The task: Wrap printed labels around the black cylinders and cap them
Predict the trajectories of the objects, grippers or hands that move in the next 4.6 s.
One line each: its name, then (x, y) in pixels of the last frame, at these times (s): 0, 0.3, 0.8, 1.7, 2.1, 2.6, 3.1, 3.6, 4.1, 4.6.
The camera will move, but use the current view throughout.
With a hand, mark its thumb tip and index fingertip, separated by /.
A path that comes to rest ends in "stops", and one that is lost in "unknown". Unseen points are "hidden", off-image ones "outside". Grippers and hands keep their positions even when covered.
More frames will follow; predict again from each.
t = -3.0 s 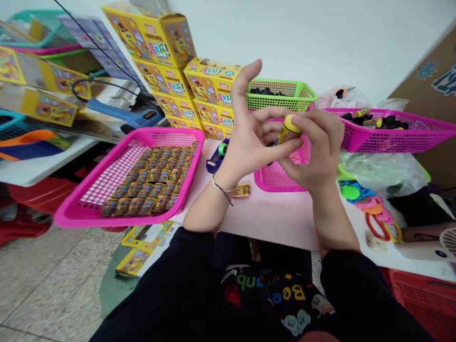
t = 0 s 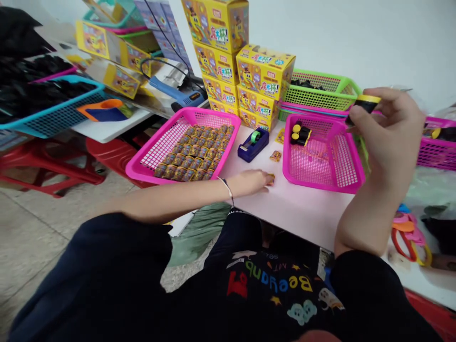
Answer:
black cylinder with yellow cap: (362, 108) (370, 124) (383, 127) (366, 129) (363, 128) (332, 135) (326, 129) (308, 139) (317, 147) (220, 121)
yellow printed label sleeve: hidden (266, 176) (281, 154) (334, 133) (343, 137) (324, 135) (323, 133) (304, 140) (312, 150) (219, 122)
left hand: (267, 186)/(267, 182) (268, 198)/(269, 188) (277, 155)/(286, 139) (330, 127)/(351, 113) (338, 140)/(361, 121) (338, 146)/(342, 119) (327, 136)/(330, 89) (329, 160)/(348, 112) (332, 160)/(351, 102) (229, 134)/(223, 126)
right hand: (346, 112)/(359, 91) (356, 129)/(369, 107) (366, 133)/(383, 110) (386, 119)/(366, 126) (370, 129)/(373, 135) (339, 139)/(350, 120) (319, 143)/(325, 114) (304, 152)/(310, 131) (307, 155)/(313, 148) (305, 156)/(308, 141)

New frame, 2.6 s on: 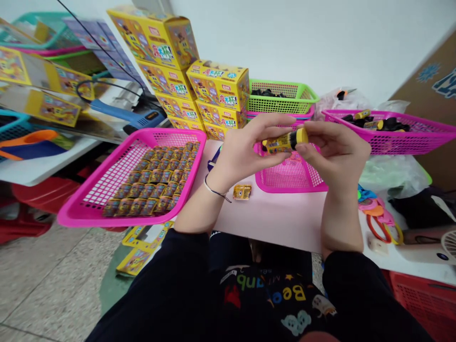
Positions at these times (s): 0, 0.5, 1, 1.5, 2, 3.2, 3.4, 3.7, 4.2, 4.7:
black cylinder with yellow cap: (286, 142) (283, 136) (264, 149) (274, 157) (175, 141) hidden hidden hidden hidden hidden
yellow printed label sleeve: (279, 143) (281, 140) (261, 151) (270, 160) (173, 142) hidden hidden hidden hidden hidden
black cylinder with yellow cap: hidden hidden hidden hidden hidden hidden (283, 154) (298, 135) (327, 128) (326, 129)
yellow printed label sleeve: hidden hidden hidden hidden hidden (244, 188) (243, 189) (241, 189) (285, 143) (297, 145)
left hand: (293, 152)/(293, 125) (285, 142)/(278, 97) (288, 167)/(299, 117) (293, 167)/(295, 108) (188, 153)/(180, 145) (243, 196)/(247, 197) (241, 198)/(241, 203) (236, 190)/(240, 193) (283, 144)/(271, 145) (284, 146)/(296, 105)
right hand: (294, 145)/(299, 126) (280, 150)/(275, 123) (266, 162)/(259, 143) (267, 166)/(263, 161) (268, 166)/(263, 152) unknown

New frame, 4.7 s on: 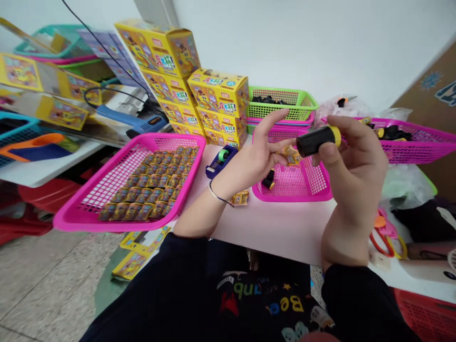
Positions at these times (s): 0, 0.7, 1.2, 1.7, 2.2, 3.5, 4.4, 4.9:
black cylinder with yellow cap: (318, 141) (302, 154) (284, 157) (275, 156) (271, 158) (184, 154) hidden hidden
yellow printed label sleeve: (291, 155) (287, 161) (276, 159) (272, 161) (267, 162) (181, 155) hidden hidden
black cylinder with yellow cap: hidden hidden hidden hidden hidden (255, 181) (271, 173) (281, 154)
left hand: (279, 155)/(290, 115) (287, 168)/(286, 112) (289, 170)/(263, 86) (282, 157)/(262, 96) (293, 175)/(294, 129) (195, 166)/(190, 152) unknown
right hand: (319, 144)/(322, 120) (299, 162)/(303, 139) (289, 165)/(285, 154) (261, 190)/(262, 135) (265, 174)/(259, 153) (282, 170)/(280, 142) (271, 179)/(268, 174) (279, 163)/(275, 150)

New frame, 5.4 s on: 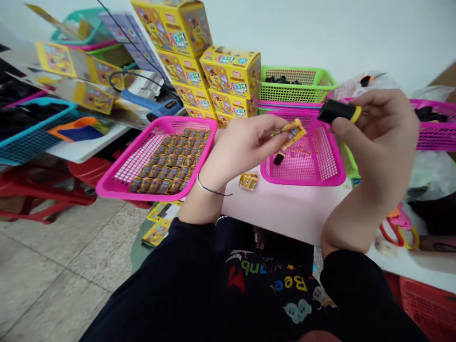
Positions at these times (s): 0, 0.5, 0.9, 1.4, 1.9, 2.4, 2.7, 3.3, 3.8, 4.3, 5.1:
black cylinder with yellow cap: (339, 112) (331, 108) (324, 113) (297, 132) (299, 125) (282, 115) (282, 124) (276, 135) (267, 146) (197, 150) hidden
yellow printed label sleeve: (292, 133) (299, 128) (301, 125) (286, 134) (290, 128) (279, 120) (280, 128) (271, 138) (261, 151) (191, 151) hidden
left hand: (283, 137)/(288, 133) (281, 128)/(295, 99) (280, 125)/(296, 81) (293, 129)/(296, 78) (294, 132)/(304, 106) (290, 118)/(270, 31) (300, 135)/(290, 88) (288, 147)/(291, 98) (280, 158)/(273, 107) (200, 157)/(196, 148) (209, 119)/(207, 111)
right hand: (328, 125)/(345, 108) (333, 112)/(336, 91) (327, 115)/(325, 98) (298, 142)/(306, 122) (296, 129)/(300, 116) (278, 141)/(272, 109) (274, 140)/(273, 107) (269, 147)/(260, 132) (269, 154)/(249, 148) (263, 153)/(265, 146) (274, 164)/(273, 156)

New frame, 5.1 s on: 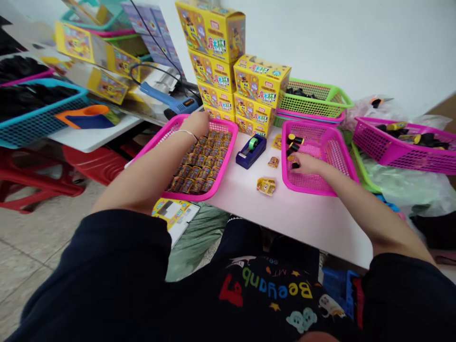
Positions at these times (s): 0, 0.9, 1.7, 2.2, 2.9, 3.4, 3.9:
black cylinder with yellow cap: (294, 164) (357, 132) (374, 133) (352, 137) (337, 132) (323, 147) (326, 153)
yellow printed label sleeve: hidden hidden (338, 144) (333, 143) (330, 135) (320, 151) (321, 156)
right hand: (288, 171)/(287, 163) (350, 144)/(360, 109) (395, 134)/(387, 122) (359, 143)/(362, 145) (321, 149)/(332, 132) (308, 160)/(325, 140) (311, 165)/(318, 153)

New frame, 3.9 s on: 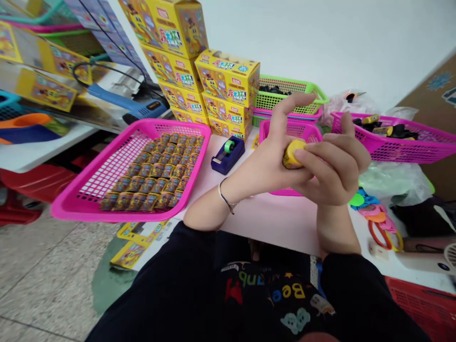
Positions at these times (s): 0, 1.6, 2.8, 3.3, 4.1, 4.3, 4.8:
black cylinder with yellow cap: hidden (273, 162) (350, 134) (353, 132) (312, 138) (309, 138) (308, 144)
yellow printed label sleeve: hidden hidden (288, 146) (306, 143) (303, 140) (300, 140) (299, 148)
left hand: (307, 161)/(311, 101) (220, 159)/(221, 164) (286, 150)/(287, 143) (306, 139)/(307, 138) (309, 150)/(314, 124) (311, 150)/(311, 128) (308, 150)/(313, 141)
right hand: (281, 168)/(287, 155) (264, 169)/(265, 163) (331, 136)/(356, 125) (382, 124)/(357, 141) (323, 146)/(331, 151) (322, 144)/(328, 153) (313, 150)/(333, 158)

